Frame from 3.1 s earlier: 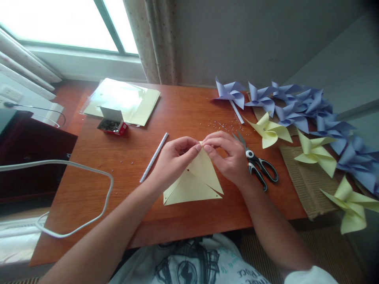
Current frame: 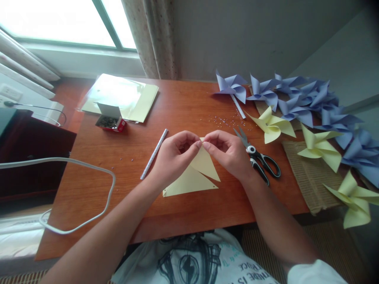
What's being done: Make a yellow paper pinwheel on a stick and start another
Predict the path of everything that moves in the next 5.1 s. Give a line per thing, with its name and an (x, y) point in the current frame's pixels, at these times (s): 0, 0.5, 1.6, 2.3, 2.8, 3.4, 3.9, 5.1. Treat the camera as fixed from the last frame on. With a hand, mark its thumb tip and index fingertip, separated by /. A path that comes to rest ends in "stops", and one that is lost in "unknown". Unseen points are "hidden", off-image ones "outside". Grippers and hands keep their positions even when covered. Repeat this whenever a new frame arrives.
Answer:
left hand: (205, 145)/(201, 146) (205, 145)/(201, 147) (202, 145)/(200, 147) (200, 145)/(200, 147) (201, 145)/(200, 146) (196, 144)/(197, 147) (196, 143)/(198, 144) (200, 143)/(200, 144)

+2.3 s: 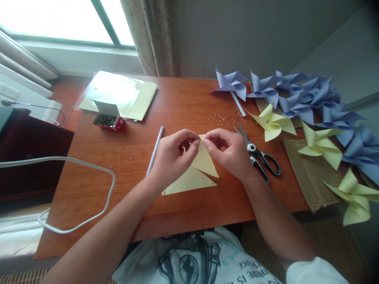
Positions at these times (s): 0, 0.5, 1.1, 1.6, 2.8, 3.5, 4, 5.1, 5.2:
right hand: (204, 142)/(205, 145) (205, 141)/(205, 143) (203, 141)/(199, 144) (203, 143)/(196, 141) (203, 143)/(200, 140) (204, 141)/(203, 145) (204, 142)/(201, 146) (201, 143)/(197, 141) (200, 144)/(197, 141)

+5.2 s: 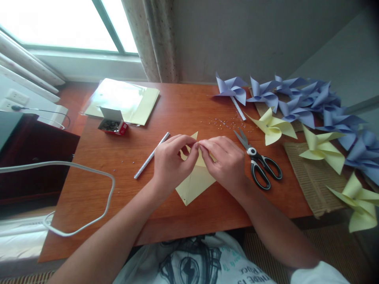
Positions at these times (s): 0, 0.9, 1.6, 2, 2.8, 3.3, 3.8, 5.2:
right hand: (201, 148)/(198, 146) (207, 146)/(201, 144) (205, 147)/(199, 146) (211, 140)/(205, 140) (207, 142)/(204, 145) (204, 147)/(200, 143) (205, 149)/(198, 142) (211, 141)/(205, 142)

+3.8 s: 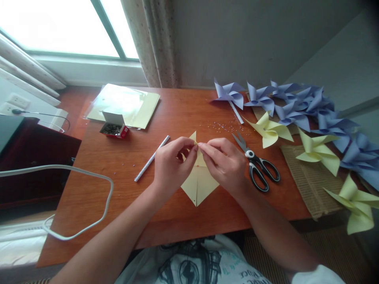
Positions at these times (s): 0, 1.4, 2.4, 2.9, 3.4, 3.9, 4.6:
yellow paper square with diagonal cuts: (198, 169) (199, 177) (199, 175) (199, 174) (200, 174) (200, 172) (202, 175)
black and white scissors: (254, 160) (254, 160) (254, 160) (254, 160) (254, 160) (254, 163) (239, 165)
left hand: (196, 149)/(196, 152) (198, 150)/(200, 155) (205, 152)/(203, 154) (202, 150)/(201, 153) (204, 153)/(203, 154) stops
right hand: (204, 152)/(197, 145) (210, 144)/(204, 145) (204, 149)/(205, 151) (237, 143)/(233, 139) (256, 172)/(260, 159) (254, 174)/(259, 154) (231, 181)/(235, 157)

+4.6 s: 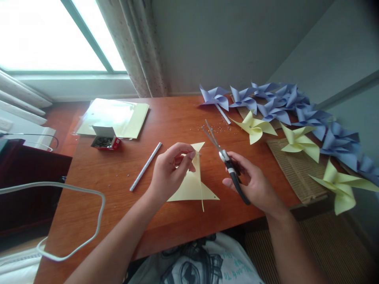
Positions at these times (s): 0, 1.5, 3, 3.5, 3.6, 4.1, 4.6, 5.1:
yellow paper square with diagonal cuts: (193, 176) (193, 177) (188, 171) (186, 175) (185, 175) (184, 174) (188, 177) (187, 180)
black and white scissors: (228, 163) (219, 165) (235, 156) (232, 154) (232, 153) (239, 161) stops
left hand: (195, 154)/(194, 157) (201, 159)/(200, 161) (196, 153)/(193, 155) (195, 153)/(191, 155) (195, 153)/(190, 155) (190, 149)/(186, 150) stops
right hand: (222, 179)/(223, 156) (221, 178)/(220, 151) (236, 168)/(236, 152) (240, 163)/(234, 149) (239, 163)/(234, 150) (193, 163)/(193, 155) (192, 153)/(192, 155) (192, 154)/(193, 156)

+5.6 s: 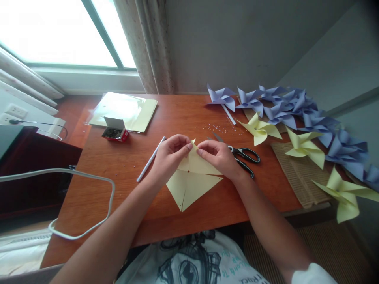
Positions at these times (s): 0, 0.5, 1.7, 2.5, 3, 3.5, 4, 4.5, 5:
yellow paper square with diagonal cuts: (191, 174) (194, 160) (200, 152) (203, 140) (205, 141) (203, 144) stops
pale purple paper stick: (150, 160) (150, 160) (150, 160) (150, 160) (152, 146) (141, 153) stops
left hand: (197, 146)/(191, 148) (176, 131)/(174, 129) (180, 135)/(173, 128) (173, 137)/(170, 131) (151, 151)/(152, 149) (117, 135)/(110, 134) (121, 136)/(114, 133) (121, 137)/(118, 134) unknown
right hand: (196, 151)/(196, 153) (208, 140)/(208, 141) (223, 130)/(221, 138) (219, 133)/(218, 136) (221, 133)/(219, 134) (217, 136)/(215, 137) stops

